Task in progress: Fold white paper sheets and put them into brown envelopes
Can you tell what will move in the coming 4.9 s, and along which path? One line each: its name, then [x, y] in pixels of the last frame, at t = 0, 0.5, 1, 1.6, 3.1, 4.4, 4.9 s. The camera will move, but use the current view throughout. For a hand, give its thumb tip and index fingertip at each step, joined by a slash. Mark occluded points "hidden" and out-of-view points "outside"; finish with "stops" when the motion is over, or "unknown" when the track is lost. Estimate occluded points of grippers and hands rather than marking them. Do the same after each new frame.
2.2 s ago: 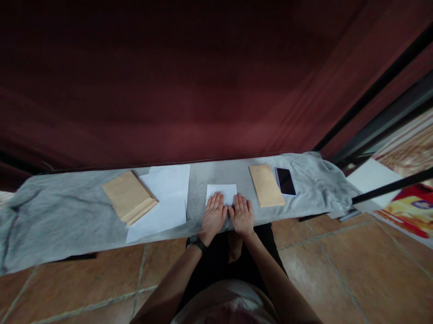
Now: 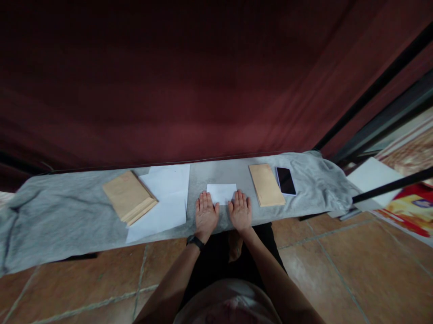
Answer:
left hand: [216, 205]/[208, 194] [216, 205]/[207, 194] [219, 204]/[217, 192] [220, 203]/[217, 191] [216, 202]/[206, 192] [222, 196]/[222, 185] [217, 196]/[213, 185]
right hand: [231, 203]/[236, 193] [232, 204]/[238, 194] [226, 203]/[226, 193] [224, 201]/[226, 191] [231, 201]/[236, 191] [227, 194]/[230, 185] [229, 194]/[234, 185]

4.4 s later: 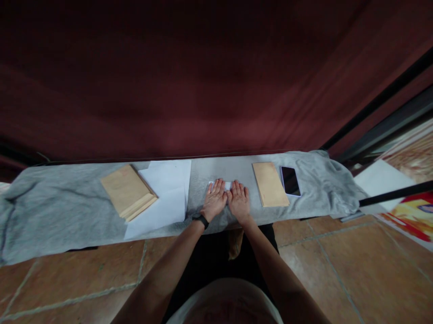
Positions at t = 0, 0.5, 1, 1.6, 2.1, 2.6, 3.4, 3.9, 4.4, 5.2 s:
left hand: [224, 194]/[224, 183] [219, 194]/[215, 183] [216, 195]/[210, 183] [227, 213]/[230, 201] [230, 221]/[233, 205] [230, 221]/[233, 206] [230, 221]/[233, 205] [230, 221]/[232, 205] [227, 208]/[229, 195] [223, 196]/[218, 184]
right hand: [229, 193]/[233, 184] [232, 193]/[237, 183] [234, 195]/[239, 185] [233, 203]/[233, 193] [235, 210]/[235, 198] [236, 213]/[236, 202] [235, 197]/[235, 187] [232, 198]/[233, 188] [230, 200]/[230, 189] [231, 198]/[235, 188]

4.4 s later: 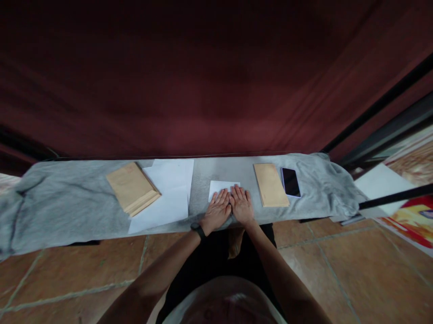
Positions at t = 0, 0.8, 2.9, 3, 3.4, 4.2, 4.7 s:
folded white paper sheet: [225, 191] [225, 192] [225, 191] [225, 192] [238, 182] [225, 192] [224, 192]
left hand: [228, 207]/[230, 194] [225, 195]/[220, 183] [213, 194]/[212, 188] [214, 194]/[212, 187] [220, 193]/[212, 185] [208, 194]/[212, 178] [223, 210]/[227, 198]
right hand: [231, 199]/[231, 189] [232, 197]/[236, 187] [231, 201]/[235, 190] [227, 205]/[231, 192] [238, 191]/[232, 188] [241, 204]/[240, 194] [229, 209]/[226, 198]

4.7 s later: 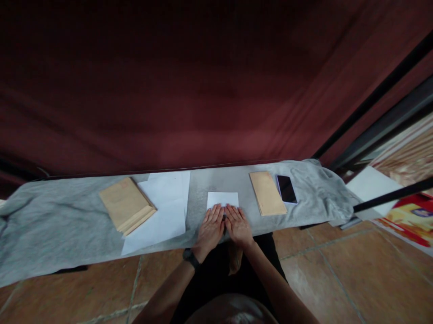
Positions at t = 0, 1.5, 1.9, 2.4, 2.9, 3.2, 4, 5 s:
left hand: [222, 222]/[225, 210] [223, 223]/[222, 209] [223, 220]/[226, 206] [219, 215]/[220, 202] [217, 213]/[212, 200] [215, 212]/[209, 200] [213, 213]/[208, 200] [220, 205]/[215, 194]
right hand: [227, 220]/[224, 209] [234, 222]/[237, 209] [226, 217]/[227, 205] [224, 214]/[227, 203] [228, 212]/[234, 201] [230, 213]/[237, 201] [224, 208]/[225, 198] [228, 205]/[231, 195]

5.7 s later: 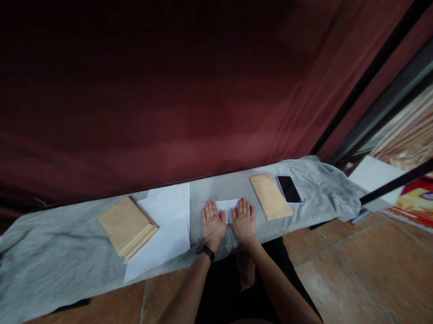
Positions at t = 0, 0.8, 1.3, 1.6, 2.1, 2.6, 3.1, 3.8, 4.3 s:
left hand: [221, 213]/[213, 203] [224, 216]/[225, 204] [224, 215]/[219, 204] [223, 214]/[216, 203] [222, 214]/[214, 203] [222, 213]/[212, 203] [221, 212]/[211, 203] [220, 215]/[210, 205] [214, 223]/[211, 209]
right hand: [234, 212]/[240, 202] [228, 213]/[227, 203] [230, 212]/[234, 201] [231, 211]/[237, 200] [232, 211]/[239, 200] [234, 213]/[242, 202] [240, 214]/[242, 202] [236, 222]/[236, 210] [237, 224]/[237, 212]

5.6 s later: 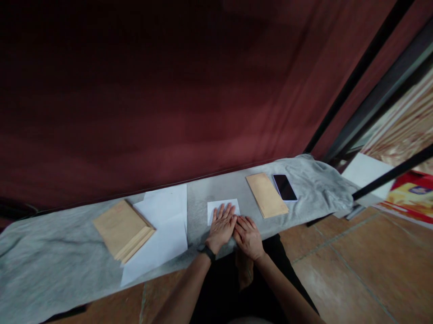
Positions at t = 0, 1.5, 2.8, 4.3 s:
left hand: [233, 220]/[234, 209] [221, 220]/[212, 208] [216, 224]/[210, 211] [208, 229]/[210, 214]
right hand: [236, 231]/[231, 222] [236, 228]/[233, 216] [227, 215]/[229, 203] [244, 216]/[241, 207]

